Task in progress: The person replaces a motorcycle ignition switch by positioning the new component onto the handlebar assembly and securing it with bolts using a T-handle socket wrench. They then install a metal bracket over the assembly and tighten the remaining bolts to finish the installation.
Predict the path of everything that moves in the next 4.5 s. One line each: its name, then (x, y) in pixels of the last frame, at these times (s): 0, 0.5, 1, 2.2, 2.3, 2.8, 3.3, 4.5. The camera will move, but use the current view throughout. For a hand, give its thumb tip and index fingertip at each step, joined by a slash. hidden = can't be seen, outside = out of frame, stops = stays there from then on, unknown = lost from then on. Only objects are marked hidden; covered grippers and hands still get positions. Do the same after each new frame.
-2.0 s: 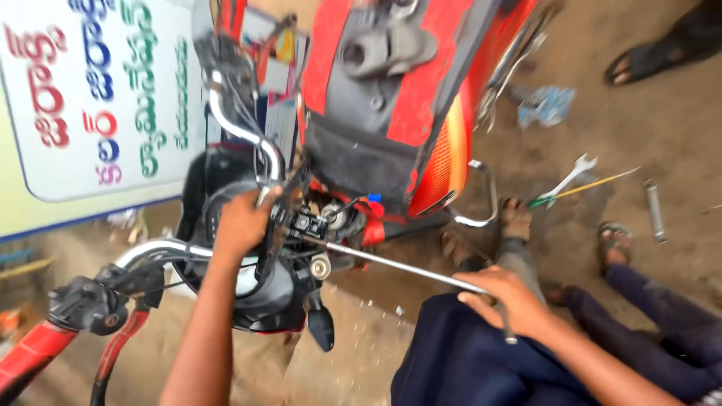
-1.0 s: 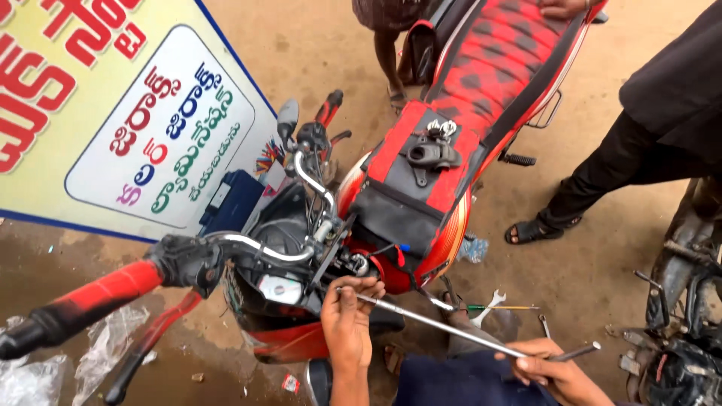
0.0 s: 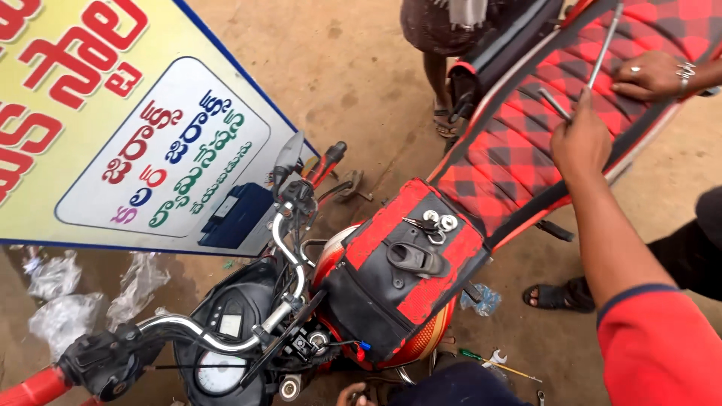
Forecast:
T-handle socket wrench: (596, 70) (546, 97) (540, 87) (540, 87) (540, 87) (540, 87) (540, 87) hidden
long metal bolt: (355, 397) outside (351, 317) (479, 152) (483, 153) (494, 154) (494, 154) hidden
chrome motorcycle handlebar with red grips: (276, 317) (276, 317) (276, 317) (276, 317) (276, 317) (276, 317) (276, 317) (256, 311)
left hand: (368, 386)/(364, 378) (377, 399)/(377, 392) (369, 318)/(371, 315) (376, 367)/(375, 355) (376, 368)/(374, 357) outside/(345, 395) outside (61, 391)/(38, 390)
right hand: (567, 127)/(580, 97) (524, 132)/(536, 107) (427, 280)/(419, 261) (491, 161)/(498, 152) (493, 163)/(501, 152) (500, 276)/(501, 270) (440, 352)/(439, 350) (275, 252)/(279, 251)

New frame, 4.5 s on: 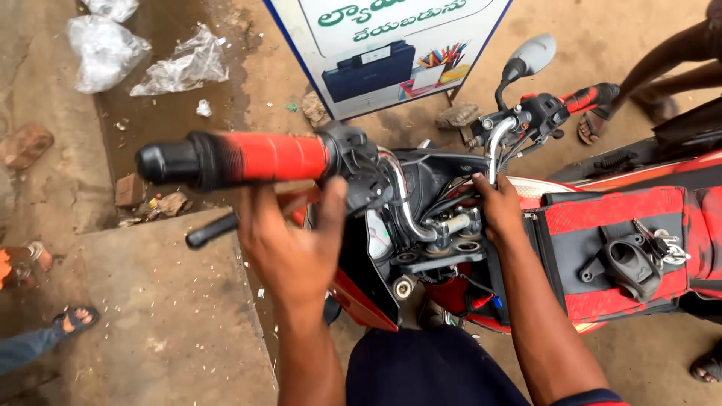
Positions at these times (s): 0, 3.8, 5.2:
chrome motorcycle handlebar with red grips: (455, 224) (440, 239) outside
left hand: (338, 178)/(290, 150) (313, 405)/(321, 398) outside
right hand: (478, 176)/(475, 175) (486, 197)/(477, 193) (435, 276)/(429, 276)

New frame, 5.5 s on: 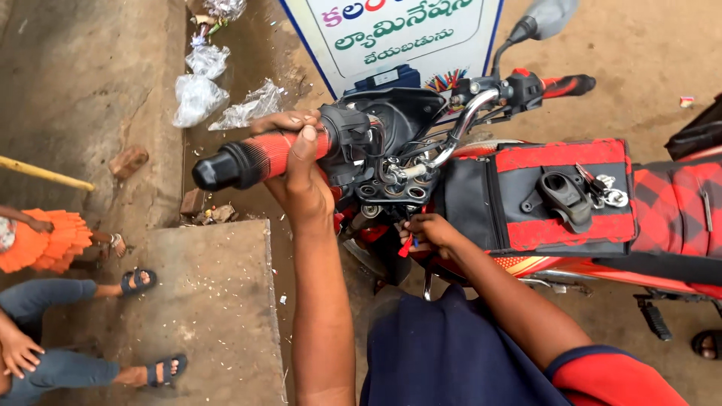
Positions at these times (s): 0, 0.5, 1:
chrome motorcycle handlebar with red grips: (413, 171) (381, 173) (359, 179)
left hand: (308, 132)/(285, 124) (296, 136)/(271, 123) (298, 150)/(272, 132)
right hand: (407, 225)/(405, 231) (413, 217)/(413, 217) (441, 181)/(438, 173)

